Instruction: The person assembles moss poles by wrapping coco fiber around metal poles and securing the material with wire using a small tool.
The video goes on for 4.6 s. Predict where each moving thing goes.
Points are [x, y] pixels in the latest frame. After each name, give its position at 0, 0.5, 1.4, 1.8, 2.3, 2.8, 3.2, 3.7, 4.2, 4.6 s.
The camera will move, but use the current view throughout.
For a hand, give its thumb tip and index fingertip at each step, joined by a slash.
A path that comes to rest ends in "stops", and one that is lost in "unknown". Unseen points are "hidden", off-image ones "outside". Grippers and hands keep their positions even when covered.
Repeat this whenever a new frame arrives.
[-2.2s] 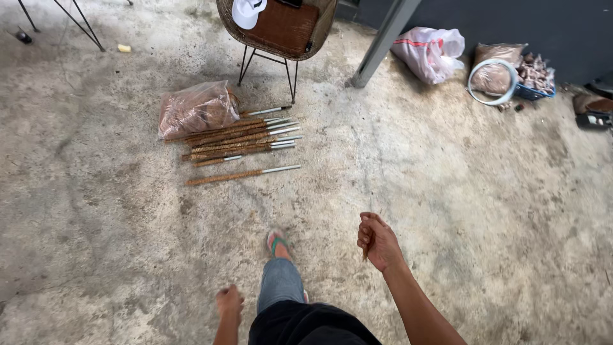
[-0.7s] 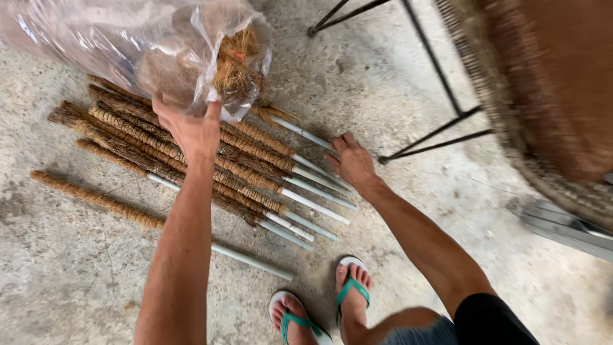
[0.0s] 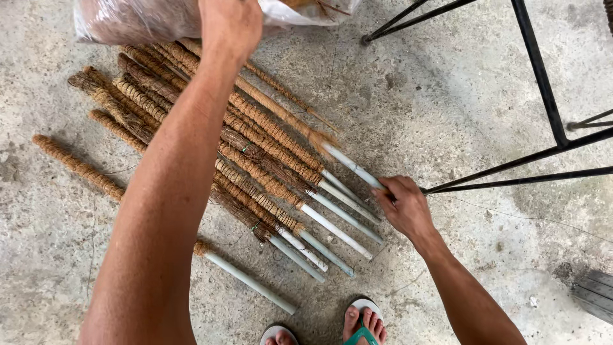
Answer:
clear plastic bag of coco fiber: [182, 17] [230, 9] [313, 39] stops
long coco-wrapped pole with frayed fiber end: [278, 110] [258, 105] [236, 135] [241, 150] [237, 149] [242, 144] [242, 131] [268, 119] [350, 147] [390, 161]
small tuft of coco fiber: hidden [412, 193] hidden hidden [340, 128] [313, 129] [302, 126] [301, 137] [287, 104] [278, 57]
small dark metal tube tool wound with wire: [391, 196] [417, 190] [430, 197] [426, 208] [427, 195] [420, 202] [413, 211] [434, 228] [465, 270] hidden
left hand: outside/[244, 1] [213, 2]/outside [278, 169]/[265, 163] [301, 166]/[290, 151] [295, 163]/[285, 153] [305, 165]/[293, 150] [315, 162]/[286, 151] [352, 170]/[326, 162] [397, 196]/[388, 187] [428, 225]/[419, 217]
right hand: [377, 189]/[377, 183] [400, 196]/[398, 188] [379, 187]/[371, 188] [373, 189]/[367, 191] [335, 142]/[331, 140] [306, 141]/[301, 137] [291, 141]/[287, 142] [299, 154]/[276, 140] [280, 124]/[259, 96] [270, 76]/[257, 36]

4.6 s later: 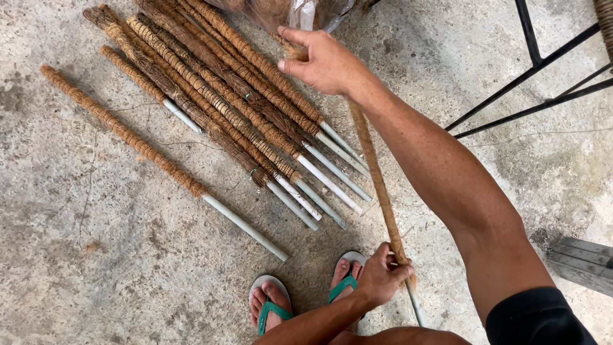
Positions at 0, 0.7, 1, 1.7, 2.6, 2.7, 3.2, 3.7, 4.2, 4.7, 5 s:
long coco-wrapped pole with frayed fiber end: [378, 182] [371, 197] [354, 186] [207, 113] [192, 193] [189, 200] [148, 313] outside [59, 344] [101, 197] [91, 205]
small tuft of coco fiber: [294, 51] [368, 12] [376, 44] [361, 131] [376, 237] [388, 232] [396, 287] [395, 319] [370, 281] [330, 205] [371, 170]
small dark metal tube tool wound with wire: hidden hidden hidden [377, 243] [393, 320] [394, 315] [448, 342] outside [403, 334] [332, 284] [312, 284]
left hand: [408, 269]/[401, 259] [398, 289]/[390, 271] [400, 283]/[395, 266] [276, 167]/[272, 154] [233, 218]/[225, 177] [229, 226]/[218, 182] [229, 318]/[211, 267] outside outside/[172, 267] [175, 224]/[169, 201] [168, 223]/[169, 214]
right hand: [280, 66]/[280, 27] [347, 24]/[363, 32] [352, 49]/[374, 56] [348, 145]/[344, 142] [362, 269]/[345, 223] [373, 263]/[358, 224] [382, 324]/[370, 279] outside/[382, 312] [373, 307]/[342, 269] [332, 227]/[315, 183] [364, 172]/[362, 151]

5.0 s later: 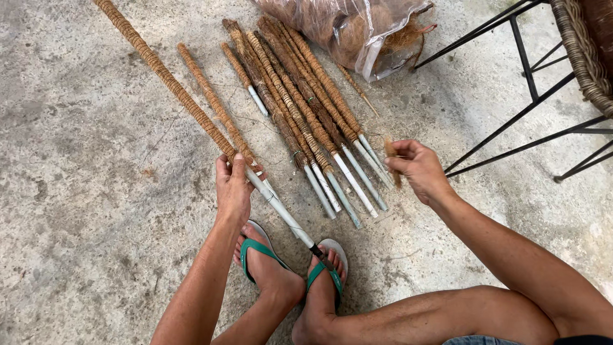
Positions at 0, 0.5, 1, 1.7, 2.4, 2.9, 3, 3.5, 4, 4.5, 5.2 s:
long coco-wrapped pole with frayed fiber end: [203, 121] [232, 112] [297, 110] [302, 115] [301, 114] [307, 116] [305, 116] [305, 116] [306, 119] [310, 118] [301, 121]
small tuft of coco fiber: [393, 162] [351, 171] [333, 170] [332, 173] [334, 172] [334, 172] [335, 172] [335, 176] [336, 176] [340, 177] [332, 181]
small dark metal tube tool wound with wire: [322, 257] [318, 272] [336, 296] [329, 292] [328, 294] [323, 297] [323, 298] [325, 297] [322, 297] [322, 295] [352, 289]
left hand: [238, 155]/[238, 154] [253, 143]/[256, 140] [316, 171]/[308, 137] [328, 170]/[313, 142] [325, 170]/[313, 144] [332, 176]/[316, 143] [331, 175]/[315, 142] [330, 174]/[315, 143] [330, 175]/[315, 142] [329, 176]/[315, 142] [308, 168]/[306, 140]
right hand: [387, 160]/[388, 147] [348, 177]/[347, 166] [334, 181]/[334, 172] [340, 178]/[336, 172] [343, 172]/[341, 172] [346, 170]/[343, 172] [349, 169]/[347, 171] [346, 174]/[342, 168] [345, 184]/[341, 167] [346, 178]/[343, 171] [341, 186]/[336, 171]

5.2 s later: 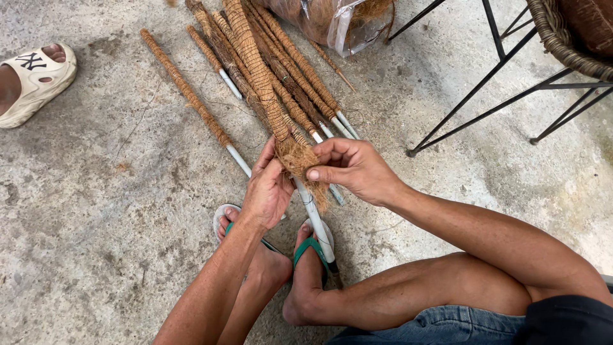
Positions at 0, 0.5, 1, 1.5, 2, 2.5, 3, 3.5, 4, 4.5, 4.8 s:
long coco-wrapped pole with frayed fiber end: [273, 110] [283, 107] [284, 106] [297, 106] [307, 107] [313, 106] [311, 104] [245, 100] [108, 88] [79, 100] [62, 103]
small tuft of coco fiber: [306, 168] [302, 163] [301, 162] [303, 170] [305, 170] [307, 169] [306, 170] [264, 155] [161, 134] [145, 135] [131, 134]
small dark metal tube tool wound with wire: [336, 275] [315, 271] [312, 268] [304, 265] [294, 265] [290, 263] [291, 265] [307, 263] [297, 214] [298, 198] [293, 192]
left hand: [283, 158]/[281, 131] [284, 160]/[287, 131] [293, 162]/[287, 131] [302, 170]/[293, 134] [310, 166]/[295, 134] [306, 163]/[299, 136] [300, 162]/[297, 139] [250, 134]/[255, 115] [118, 113]/[115, 85] [92, 120]/[87, 99] [77, 126]/[69, 105]
right hand: [316, 172]/[311, 158] [308, 166]/[316, 155] [310, 162]/[313, 157] [310, 163]/[308, 152] [309, 160]/[313, 152] [315, 152]/[315, 154] [311, 156]/[313, 153] [309, 164]/[301, 153] [289, 227]/[283, 216] [293, 212]/[289, 208] [295, 208]/[287, 191]

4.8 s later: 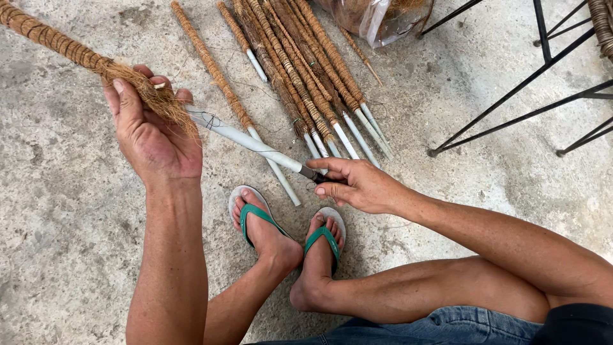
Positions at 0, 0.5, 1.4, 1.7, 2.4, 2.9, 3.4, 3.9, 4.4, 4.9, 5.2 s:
long coco-wrapped pole with frayed fiber end: [103, 66] [75, 74] [90, 75] [84, 71] [166, 62] [151, 61] [280, 79] [338, 94] [371, 98] [427, 97] [405, 91]
small tuft of coco fiber: [165, 103] [129, 107] [161, 104] [138, 109] [187, 127] [178, 126] [272, 144] [304, 172] [313, 167] [323, 161] [316, 157]
small dark metal tube tool wound with wire: [316, 176] [340, 169] [384, 142] [341, 162] [377, 150] [364, 164] [385, 142] [425, 95] [415, 116] [397, 128] [399, 128]
left hand: [116, 90]/[109, 69] [78, 89]/[77, 68] [122, 95]/[107, 82] [96, 88]/[100, 70] [159, 82]/[168, 55] [149, 80]/[156, 50] [274, 112]/[283, 91] [311, 145]/[319, 127] [319, 158]/[322, 136] [328, 165]/[321, 154] [322, 160]/[315, 153]
right hand: [318, 192]/[310, 175] [342, 180]/[340, 178] [350, 169]/[365, 171] [325, 186]/[323, 159] [363, 164]/[386, 172] [347, 173]/[372, 184] [358, 147]/[375, 166] [393, 102]/[407, 126] [385, 124]/[411, 141] [374, 134]/[400, 138] [377, 133]/[404, 138]

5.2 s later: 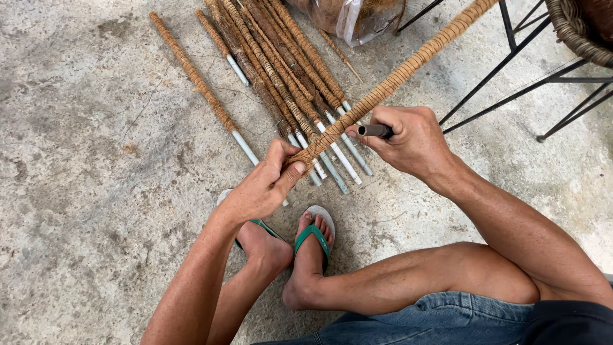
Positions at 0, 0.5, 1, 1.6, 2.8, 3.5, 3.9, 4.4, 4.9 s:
long coco-wrapped pole with frayed fiber end: [378, 94] [347, 92] [332, 93] [351, 88] [296, 157] [284, 155] [293, 140] [194, 115] [150, 124]
small tuft of coco fiber: [295, 163] [283, 161] [274, 161] [242, 184] hidden hidden [231, 194] [173, 185] [143, 192]
small dark metal tube tool wound with wire: [374, 130] [373, 142] [370, 137] [287, 182] [232, 147] [225, 172] [238, 155] [238, 140] [237, 123]
left hand: [301, 166]/[295, 159] [287, 170]/[282, 156] [282, 169]/[278, 155] [251, 196]/[243, 182] [224, 224]/[235, 185] [222, 212]/[232, 176] [223, 212]/[229, 179] [178, 188]/[190, 163] [148, 189]/[164, 160]
right hand: [354, 136]/[380, 140] [348, 144]/[383, 147] [348, 138]/[380, 143] [270, 165]/[317, 158] [231, 167]/[252, 159] [229, 173]/[220, 161] [230, 127]/[223, 103] [223, 130]/[210, 123] [238, 109]/[230, 115]

